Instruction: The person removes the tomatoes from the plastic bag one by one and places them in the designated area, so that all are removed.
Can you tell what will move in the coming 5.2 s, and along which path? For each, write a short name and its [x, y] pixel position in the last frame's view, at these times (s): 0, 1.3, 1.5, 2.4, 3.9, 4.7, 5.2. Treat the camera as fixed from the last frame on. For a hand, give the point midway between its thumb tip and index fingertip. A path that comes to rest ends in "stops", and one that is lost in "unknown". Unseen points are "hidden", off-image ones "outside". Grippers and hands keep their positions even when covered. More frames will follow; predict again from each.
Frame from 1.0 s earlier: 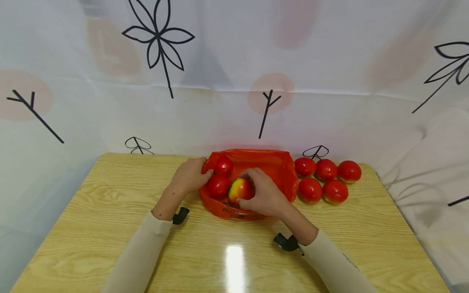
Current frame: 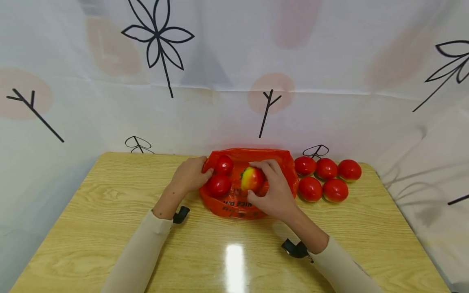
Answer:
red and yellow tomato: [253, 180] [281, 185] [282, 186] [299, 187] [338, 186] [353, 186] [362, 186]
right hand: [255, 180] [284, 185] [286, 185] [303, 187] [342, 184] [356, 183] [366, 183]

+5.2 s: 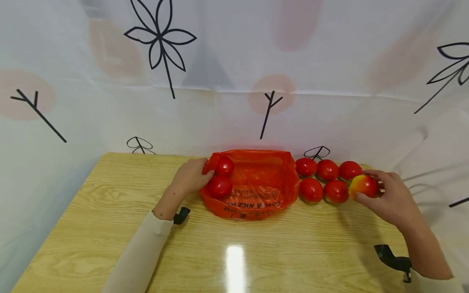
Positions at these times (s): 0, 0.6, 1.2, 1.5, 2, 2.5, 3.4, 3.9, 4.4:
right hand: [367, 185] [374, 188] [373, 191] [373, 190] [372, 191] [371, 189] [337, 172] [317, 172] [303, 172]

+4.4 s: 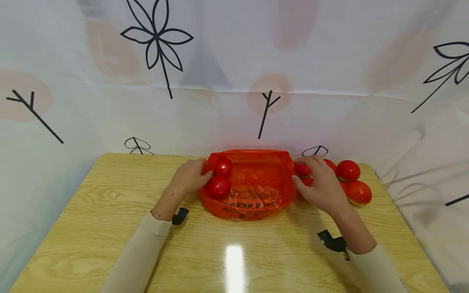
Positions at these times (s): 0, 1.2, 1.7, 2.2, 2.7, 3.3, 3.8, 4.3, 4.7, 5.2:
red tomato: [218, 187] [218, 187] [218, 187] [218, 187] [218, 187] [219, 187] [226, 193] [230, 190] [235, 185] [245, 183]
right hand: [301, 171] [261, 176] [249, 179] [239, 181] [232, 182] [227, 188] [230, 195] [234, 191] [240, 186] [249, 184]

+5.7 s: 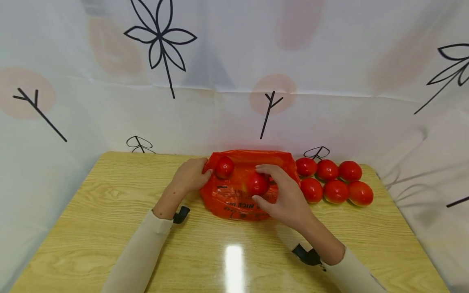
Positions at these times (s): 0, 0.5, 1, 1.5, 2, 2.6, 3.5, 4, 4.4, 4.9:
red tomato: [256, 184] [264, 186] [276, 191] [292, 194] [301, 199] [312, 204] [316, 213] stops
right hand: [261, 185] [272, 188] [284, 192] [301, 196] [309, 200] [319, 205] [321, 215] stops

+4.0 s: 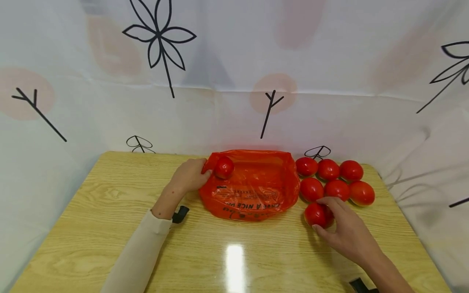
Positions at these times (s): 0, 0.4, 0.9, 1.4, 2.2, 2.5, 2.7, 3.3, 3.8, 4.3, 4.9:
right hand: [323, 218] [323, 218] [323, 216] [322, 215] [309, 203] [301, 199] [295, 195] [278, 189] [265, 186] [253, 181] [241, 173]

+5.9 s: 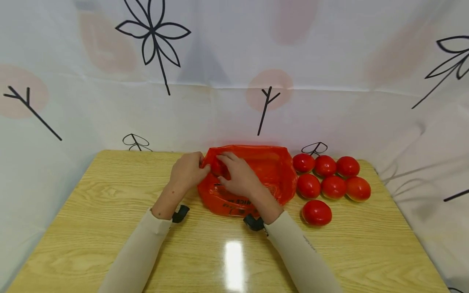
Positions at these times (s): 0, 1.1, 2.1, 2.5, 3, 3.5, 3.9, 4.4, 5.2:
red tomato: [220, 166] [220, 170] [223, 171] [225, 173] [230, 176] [237, 179] [243, 182] [250, 187] [267, 193]
right hand: [225, 168] [222, 170] [225, 171] [227, 173] [232, 176] [239, 180] [245, 183] [254, 188] [271, 193]

